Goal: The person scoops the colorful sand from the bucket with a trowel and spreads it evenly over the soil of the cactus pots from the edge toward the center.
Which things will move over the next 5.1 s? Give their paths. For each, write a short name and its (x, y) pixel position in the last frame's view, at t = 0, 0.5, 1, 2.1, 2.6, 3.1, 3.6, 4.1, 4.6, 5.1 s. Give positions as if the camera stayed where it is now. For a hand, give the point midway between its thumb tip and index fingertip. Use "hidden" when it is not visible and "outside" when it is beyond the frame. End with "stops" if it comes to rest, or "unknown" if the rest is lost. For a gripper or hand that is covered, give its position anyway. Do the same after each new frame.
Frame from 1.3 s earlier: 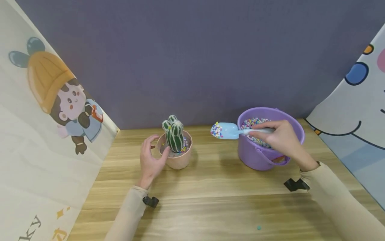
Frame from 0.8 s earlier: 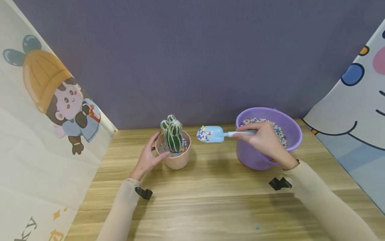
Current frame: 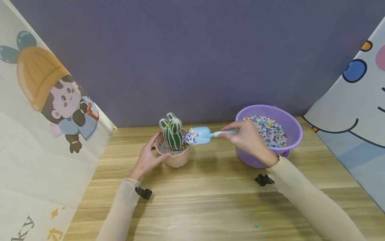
light blue trowel: (208, 135) (205, 138) (204, 138) (205, 137) (205, 138) (206, 138) (206, 138) (206, 140) (207, 141) (205, 144)
left hand: (166, 143) (169, 144) (169, 144) (175, 144) (176, 146) (176, 147) (176, 148) (179, 149) (173, 149) (177, 149)
right hand: (222, 134) (217, 136) (214, 136) (213, 135) (214, 135) (214, 136) (215, 136) (215, 137) (215, 138) (212, 143)

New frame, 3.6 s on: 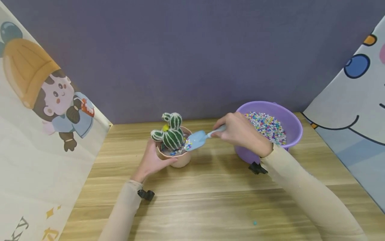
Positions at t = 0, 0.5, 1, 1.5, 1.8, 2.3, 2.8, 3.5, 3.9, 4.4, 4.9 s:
light blue trowel: (204, 137) (204, 138) (205, 139) (203, 142) (205, 142) (213, 137) (223, 132) (249, 121) (267, 117) (266, 125) (265, 126)
left hand: (174, 146) (177, 147) (170, 147) (175, 147) (176, 147) (161, 142) (179, 149) (229, 139) (240, 134) (245, 129) (246, 129)
right hand: (213, 134) (213, 135) (214, 136) (210, 141) (213, 139) (225, 134) (236, 130) (266, 120) (286, 117) (283, 124) (281, 125)

